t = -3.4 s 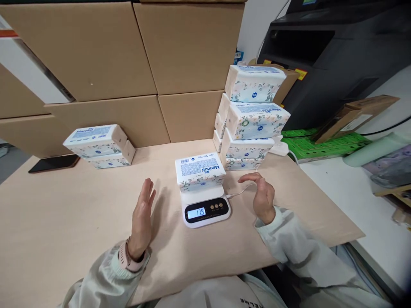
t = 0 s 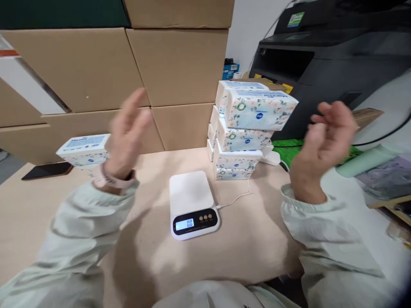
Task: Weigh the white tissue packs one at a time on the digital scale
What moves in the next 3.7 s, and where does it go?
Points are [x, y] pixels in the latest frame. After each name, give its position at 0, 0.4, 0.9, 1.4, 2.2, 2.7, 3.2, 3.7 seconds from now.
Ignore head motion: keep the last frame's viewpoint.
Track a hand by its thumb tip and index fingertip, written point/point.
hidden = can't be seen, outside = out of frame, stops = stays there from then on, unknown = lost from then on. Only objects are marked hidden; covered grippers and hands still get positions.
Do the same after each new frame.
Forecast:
white floral tissue pack: [83, 149] [83, 149] [93, 149] [103, 148] [188, 186] stops
right hand: [318, 126]/[333, 103] [224, 170]/[210, 158] unknown

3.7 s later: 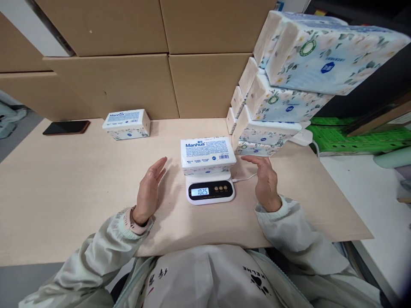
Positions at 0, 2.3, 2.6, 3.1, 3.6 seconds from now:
white floral tissue pack: [127, 124] [140, 156] [134, 196] [202, 151] [348, 186]
left hand: [149, 168]/[164, 160] [142, 150]/[134, 139] [98, 192]/[120, 181] [176, 146]/[193, 140] [168, 166]/[167, 151]
right hand: [262, 165]/[242, 159] [237, 200]/[229, 191] [171, 210]/[173, 190] [235, 167]/[235, 140] [253, 163]/[247, 148]

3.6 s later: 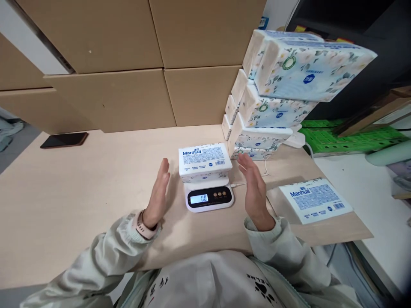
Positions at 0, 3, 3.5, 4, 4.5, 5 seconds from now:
white floral tissue pack: [313, 71] [318, 66] [214, 158] [208, 161] stops
left hand: [166, 175]/[166, 160] outside/[332, 36] [180, 195]/[184, 162] [170, 183]/[167, 163] [156, 179]/[158, 165] [157, 180]/[162, 167]
right hand: [249, 168]/[243, 154] outside [243, 181]/[241, 149] [248, 172]/[242, 156] [266, 174]/[253, 163] [270, 175]/[252, 164]

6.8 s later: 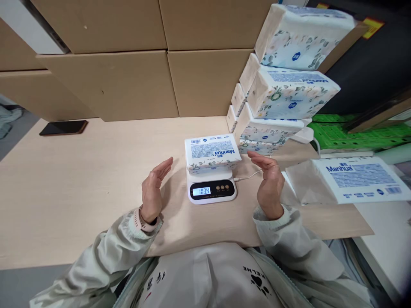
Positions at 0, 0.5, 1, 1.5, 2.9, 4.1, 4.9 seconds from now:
white floral tissue pack: [212, 153] [212, 153] [212, 153] [190, 146] [132, 123] stops
white floral tissue pack: [292, 93] [292, 93] [292, 93] [292, 93] [292, 93] [210, 151] [210, 151]
left hand: [151, 170]/[170, 160] [156, 167]/[181, 157] [185, 170]/[182, 143] [174, 165]/[174, 140] [260, 57]/[293, 106] [148, 168]/[164, 152] [149, 169]/[166, 153]
right hand: [274, 166]/[253, 160] [266, 163]/[246, 151] [262, 161]/[245, 150] [210, 168]/[208, 146] [364, 79]/[335, 73] [275, 162]/[259, 153] [278, 162]/[259, 154]

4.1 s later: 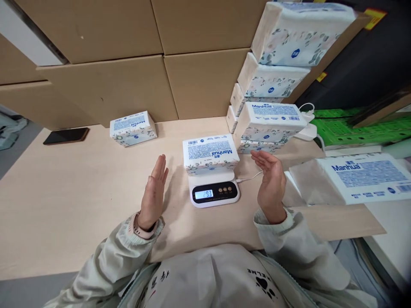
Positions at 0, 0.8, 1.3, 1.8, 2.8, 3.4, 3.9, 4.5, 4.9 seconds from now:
white floral tissue pack: [210, 154] [210, 154] [210, 154] [210, 154] [172, 125] [147, 125] stops
white floral tissue pack: [270, 121] [270, 121] [270, 121] [270, 121] [270, 121] [270, 121] [269, 120] [212, 154] [212, 154]
left hand: [149, 175]/[164, 157] [150, 175]/[166, 157] [151, 175]/[169, 158] [154, 175]/[172, 158] [180, 137]/[177, 122] [183, 131]/[176, 115] unknown
right hand: [277, 163]/[260, 153] [280, 163]/[260, 154] [278, 163]/[258, 155] [275, 164]/[256, 156] [180, 127]/[179, 129] [248, 128]/[252, 107] [307, 126]/[297, 111] [244, 166]/[241, 148] [268, 163]/[254, 152]

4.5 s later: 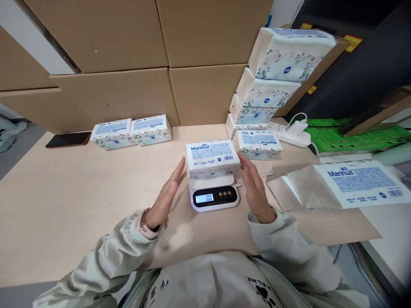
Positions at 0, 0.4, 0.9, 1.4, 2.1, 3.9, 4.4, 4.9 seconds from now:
white floral tissue pack: [258, 144] [258, 144] [258, 144] [258, 144] [258, 144] [258, 144] [259, 133] [211, 158]
left hand: [175, 180]/[186, 158] [159, 183]/[169, 166] [160, 182]/[170, 169] [162, 184]/[175, 169] [164, 181]/[181, 162] unknown
right hand: [244, 169]/[241, 153] [266, 167]/[253, 157] [267, 168]/[253, 158] [265, 167]/[251, 158] [260, 166]/[247, 155] [271, 144]/[278, 133] [284, 146]/[287, 130] [251, 166]/[240, 153]

